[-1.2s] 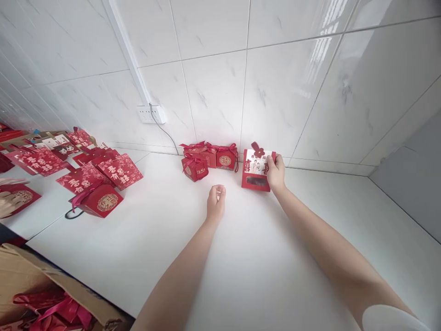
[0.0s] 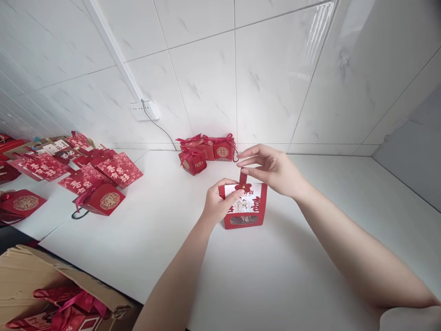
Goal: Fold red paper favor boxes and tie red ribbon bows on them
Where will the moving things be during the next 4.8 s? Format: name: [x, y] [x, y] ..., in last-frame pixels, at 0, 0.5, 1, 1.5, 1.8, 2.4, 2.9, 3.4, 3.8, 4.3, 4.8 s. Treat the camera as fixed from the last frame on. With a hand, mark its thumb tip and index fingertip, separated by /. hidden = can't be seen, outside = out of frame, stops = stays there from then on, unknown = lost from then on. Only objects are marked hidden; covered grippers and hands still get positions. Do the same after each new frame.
red favor box with window and white couple picture: [245, 204] [244, 204] [244, 206] [244, 206] [245, 206] [245, 206] [245, 204] [244, 205] [244, 204] [241, 213] [240, 204]
left hand: [243, 191]/[239, 188] [232, 182]/[237, 185] [235, 182]/[235, 191] [236, 183]/[236, 189] [234, 183]/[236, 190] [244, 190]/[238, 189] [241, 187]/[237, 186] [242, 187]/[238, 185] [241, 188]/[238, 188] [218, 180]/[242, 176] [235, 189]/[232, 185]
right hand: [246, 170]/[243, 161] [253, 180]/[249, 185] [250, 185]/[246, 190] [250, 187]/[244, 188] [250, 186]/[247, 189] [250, 185]/[250, 185] [252, 182]/[245, 185] [252, 182]/[247, 180] [250, 186]/[249, 189] [255, 187]/[248, 181] [250, 184]/[250, 187]

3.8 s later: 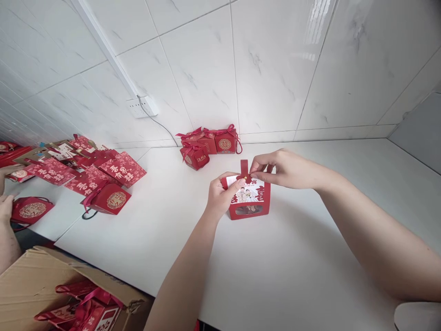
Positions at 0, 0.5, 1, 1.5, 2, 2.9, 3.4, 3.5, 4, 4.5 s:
red favor box with window and white couple picture: [249, 196] [246, 205] [245, 196] [247, 196] [248, 199] [247, 199] [245, 196] [245, 196] [248, 205] [248, 206]
left hand: [245, 180]/[242, 180] [220, 172]/[246, 167] [239, 181]/[235, 177] [239, 180]/[236, 180] [244, 183]/[239, 183] [242, 182]/[240, 184] [236, 177]/[233, 179] stops
right hand: [255, 176]/[254, 180] [260, 177]/[252, 171] [254, 175]/[255, 178] [253, 175]/[251, 177] [255, 181]/[252, 182] [242, 175]/[249, 183] [249, 174]/[246, 175] stops

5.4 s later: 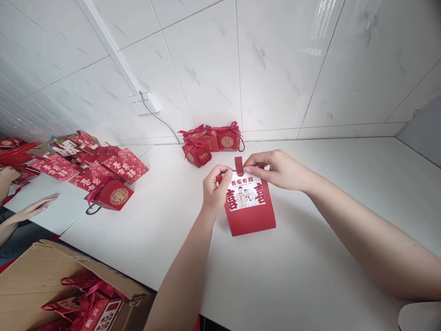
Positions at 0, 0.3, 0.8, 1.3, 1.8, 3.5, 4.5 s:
red favor box with window and white couple picture: [249, 202] [249, 202] [240, 188] [241, 189] [241, 192] [227, 165] [232, 165]
left hand: [233, 171]/[233, 175] [237, 173]/[234, 172] [230, 173]/[229, 175] [235, 174]/[228, 174] [228, 172]/[228, 176] [213, 169]/[222, 167] [227, 173]/[230, 164]
right hand: [247, 171]/[246, 176] [246, 172]/[246, 178] [241, 171]/[241, 173] [240, 170]/[240, 172] [240, 170]/[240, 175] [234, 187]/[236, 164] [237, 184]/[232, 173]

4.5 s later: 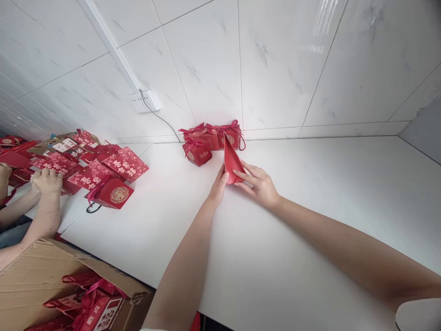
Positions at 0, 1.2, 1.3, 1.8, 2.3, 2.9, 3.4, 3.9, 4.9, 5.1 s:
right hand: [238, 183]/[233, 172] [236, 188]/[231, 179] [235, 189]/[232, 171] [251, 165]/[255, 177] [250, 163]/[256, 175] [249, 176]/[256, 187] [246, 180]/[250, 188] [247, 183]/[253, 190] [248, 184]/[247, 181] [246, 183]/[246, 181]

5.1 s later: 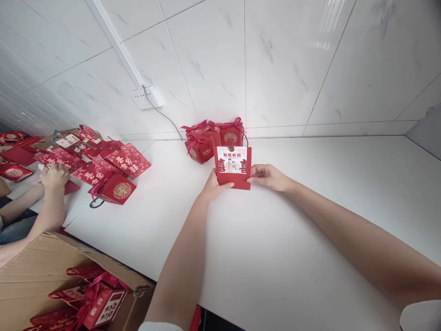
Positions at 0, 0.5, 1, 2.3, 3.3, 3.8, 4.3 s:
red favor box with window and white couple picture: [234, 167] [232, 165] [237, 163] stops
right hand: [249, 181]/[248, 179] [246, 181]/[249, 180] [246, 183]/[252, 185] [252, 172]/[255, 170] [252, 175]/[256, 174] stops

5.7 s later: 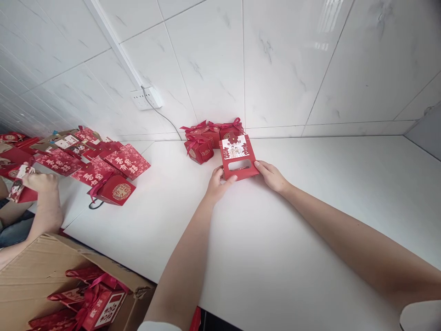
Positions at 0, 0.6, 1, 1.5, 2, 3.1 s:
red favor box with window and white couple picture: [238, 157] [241, 167] [241, 167] [240, 167] [238, 156] [239, 164]
left hand: [234, 177]/[231, 168] [235, 174]/[233, 166] [229, 170]/[233, 167] [237, 176]/[234, 171] [234, 181]/[229, 170] [232, 186]/[230, 173]
right hand: [256, 162]/[248, 168] [257, 159]/[246, 168] [256, 160]/[248, 171] [255, 162]/[250, 173] [251, 172]/[256, 174] [255, 165]/[250, 157]

